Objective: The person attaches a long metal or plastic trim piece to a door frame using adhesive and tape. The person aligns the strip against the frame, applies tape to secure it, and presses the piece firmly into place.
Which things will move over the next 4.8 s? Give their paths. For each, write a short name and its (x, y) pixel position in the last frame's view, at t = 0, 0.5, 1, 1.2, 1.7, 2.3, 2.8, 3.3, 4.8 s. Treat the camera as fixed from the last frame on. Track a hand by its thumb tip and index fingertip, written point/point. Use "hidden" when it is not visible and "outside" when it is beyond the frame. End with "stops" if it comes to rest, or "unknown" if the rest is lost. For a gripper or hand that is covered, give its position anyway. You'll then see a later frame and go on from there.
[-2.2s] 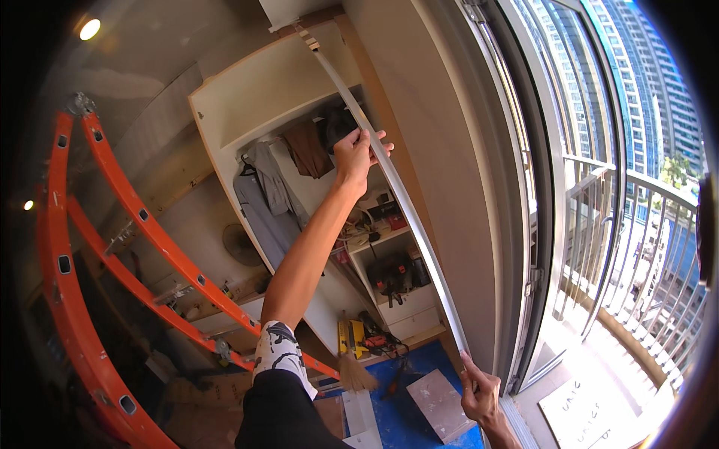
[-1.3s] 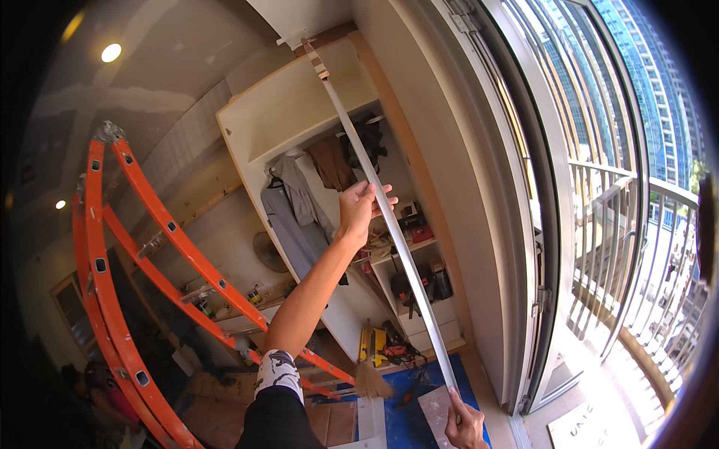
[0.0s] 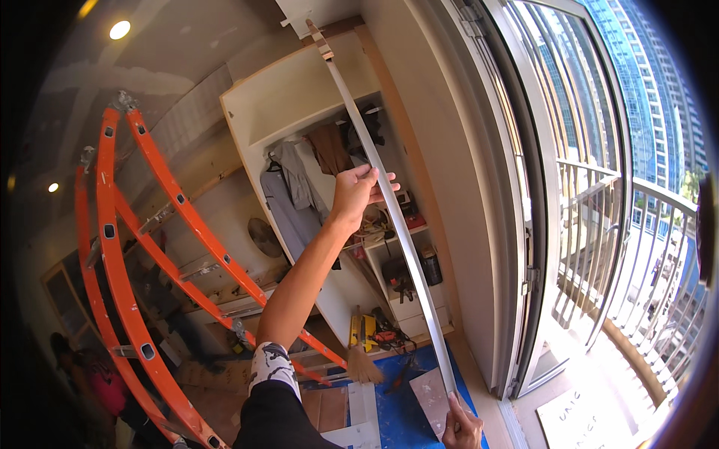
long aluminum pole with taped-on paint roller: (401, 230) (418, 209) (436, 195) (448, 195) (450, 200) (437, 191) (477, 216) (464, 214) (481, 175)
left hand: (374, 167)/(386, 170) (398, 171)/(406, 173) (411, 143)/(418, 144) (417, 132)/(426, 135) (419, 136)/(427, 138) (409, 135)/(415, 135) (469, 177)/(470, 165) (441, 163)/(446, 162) (450, 125)/(459, 127)
right hand: (450, 415)/(453, 397) (470, 372)/(470, 355) (481, 326)/(480, 305) (491, 340)/(492, 319) (493, 351)/(494, 327) (481, 331)/(482, 308) (516, 423)/(517, 408) (509, 402)/(509, 384) (525, 301)/(523, 279)

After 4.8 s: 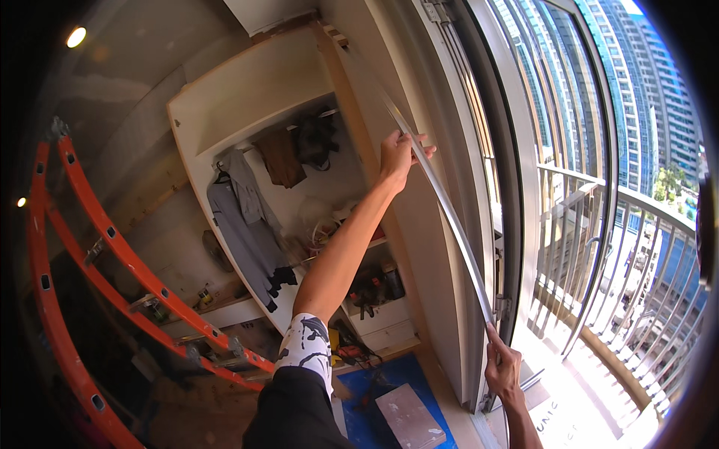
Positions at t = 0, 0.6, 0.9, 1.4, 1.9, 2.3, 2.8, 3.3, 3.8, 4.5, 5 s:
long aluminum pole with taped-on paint roller: (443, 199) (502, 241) (451, 202) (461, 191) (430, 203) (469, 222) (433, 210) (437, 232) (422, 254) (410, 208) (418, 194)
left hand: (406, 133)/(417, 135) (449, 126)/(462, 131) (403, 96)/(407, 100) (417, 122)/(423, 115) (402, 133)/(407, 128) (444, 168)/(449, 158) (405, 153)/(407, 145) (419, 165)/(417, 170) (379, 167)/(409, 173) (366, 127)/(394, 133) (378, 120)/(383, 120)
right hand: (493, 350)/(492, 326) (532, 445)/(534, 424) (499, 375)/(502, 341) (500, 380)/(503, 352) (478, 360)/(478, 334) (509, 409)/(512, 391) (484, 364)/(484, 339) (492, 403)/(501, 379) (476, 431)/(496, 402) (464, 363)/(467, 341) (472, 350)/(475, 328)

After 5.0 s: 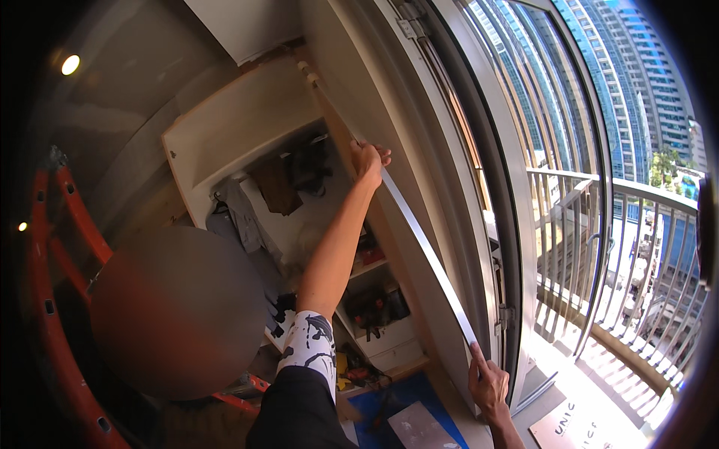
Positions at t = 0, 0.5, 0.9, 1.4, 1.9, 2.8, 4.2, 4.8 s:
long aluminum pole with taped-on paint roller: (407, 213) (436, 214) (441, 252) (402, 231) (381, 220) (381, 218) (394, 221) (405, 210)
left hand: (362, 143)/(368, 143) (379, 124)/(388, 131) (382, 150)/(389, 150) (354, 147)/(360, 147) (347, 149)/(352, 147) (342, 143)/(347, 140) (348, 134)/(356, 131) (351, 120)/(360, 120)
right hand: (476, 363)/(476, 341) (511, 404)/(512, 387) (522, 448)/(528, 432) (479, 400)/(480, 379) (449, 369)/(449, 350) (458, 400)/(457, 380) (481, 419)/(481, 400) (490, 405)/(489, 388)

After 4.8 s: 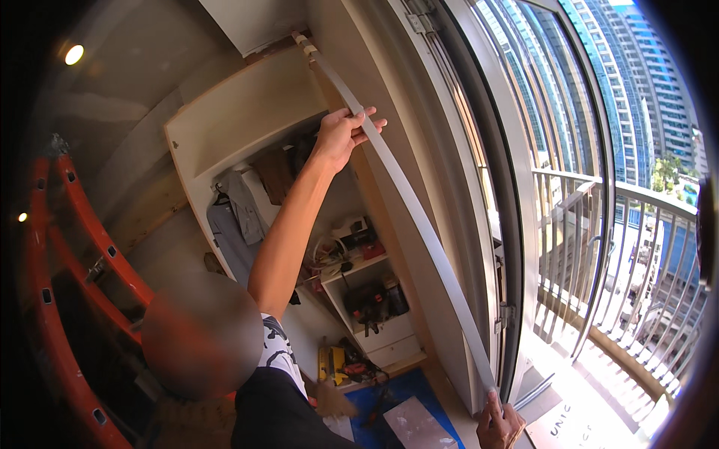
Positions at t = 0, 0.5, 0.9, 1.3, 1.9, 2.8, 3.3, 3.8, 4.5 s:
long aluminum pole with taped-on paint roller: (412, 202) (554, 233) (466, 224) (392, 192) (393, 197) (515, 259) (454, 216) (411, 196) (422, 245)
left hand: (360, 111)/(369, 112) (492, 53)/(493, 59) (376, 94)/(389, 92) (340, 110)/(348, 109) (348, 121)/(358, 119) (383, 63)/(401, 68) (361, 85)/(374, 86) (351, 109)/(359, 109) (368, 146)/(381, 142)
right hand: (490, 403)/(490, 385) outside outside (486, 386)/(486, 363) (477, 379)/(475, 356) outside (535, 445)/(542, 429) (501, 390)/(503, 364) outside/(515, 443)

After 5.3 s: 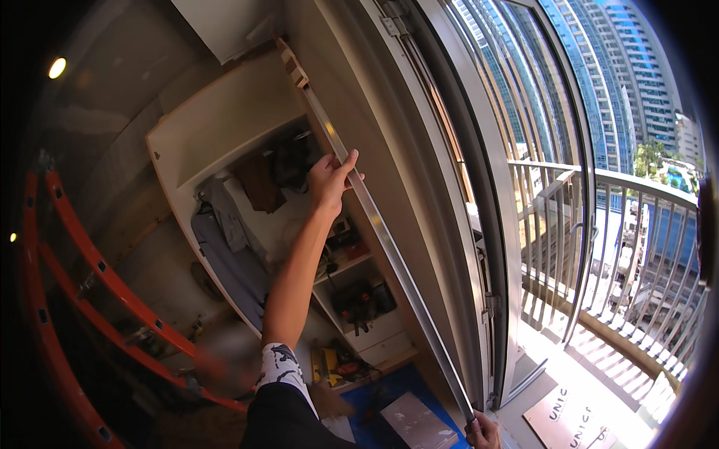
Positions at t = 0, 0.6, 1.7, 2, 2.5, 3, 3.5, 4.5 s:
long aluminum pole with taped-on paint roller: (379, 228) (360, 214) (477, 231) (517, 264) (428, 223) (383, 217) (354, 206) hidden
left hand: (355, 153)/(351, 158) (337, 141)/(334, 146) (388, 85)/(393, 73) (396, 61)/(404, 46) (348, 101)/(354, 91) (334, 130)/(338, 121) (316, 134)/(318, 123) unknown
right hand: (474, 422)/(469, 408) (437, 385)/(434, 367) outside/(530, 446) outside outside/(513, 437) (473, 397)/(464, 378) (440, 368)/(433, 348) unknown

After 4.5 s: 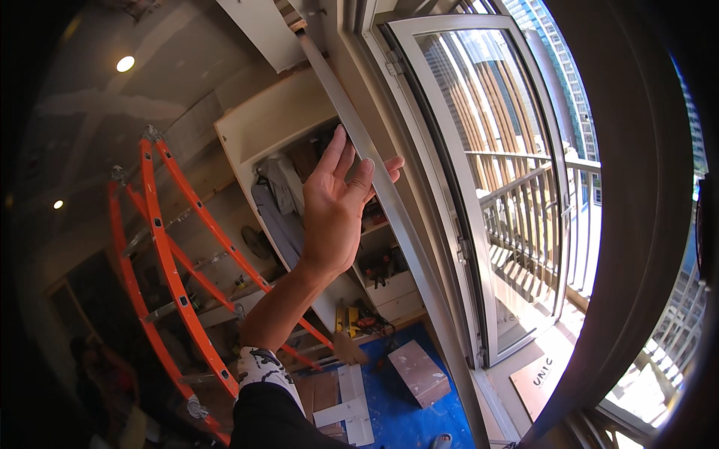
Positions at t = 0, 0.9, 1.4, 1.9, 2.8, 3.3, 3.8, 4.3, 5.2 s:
long aluminum pole with taped-on paint roller: (402, 224) (391, 214) (372, 191) (384, 192) (339, 263) (357, 238) (357, 212) (355, 206) (368, 252)
left hand: (367, 157)/(356, 124) (346, 142)/(341, 117) (345, 137)/(344, 122) (352, 135)/(356, 126) (290, 173)/(297, 149) (320, 164)/(326, 154) (329, 149)/(331, 143) (334, 162)/(334, 153) (338, 222)/(330, 187)
right hand: outside outside/(476, 438) (461, 413)/(459, 402) (473, 401)/(469, 389) outside (426, 385)/(421, 362) (384, 273)/(381, 260) (384, 271)/(381, 260) (462, 446)/(459, 430)

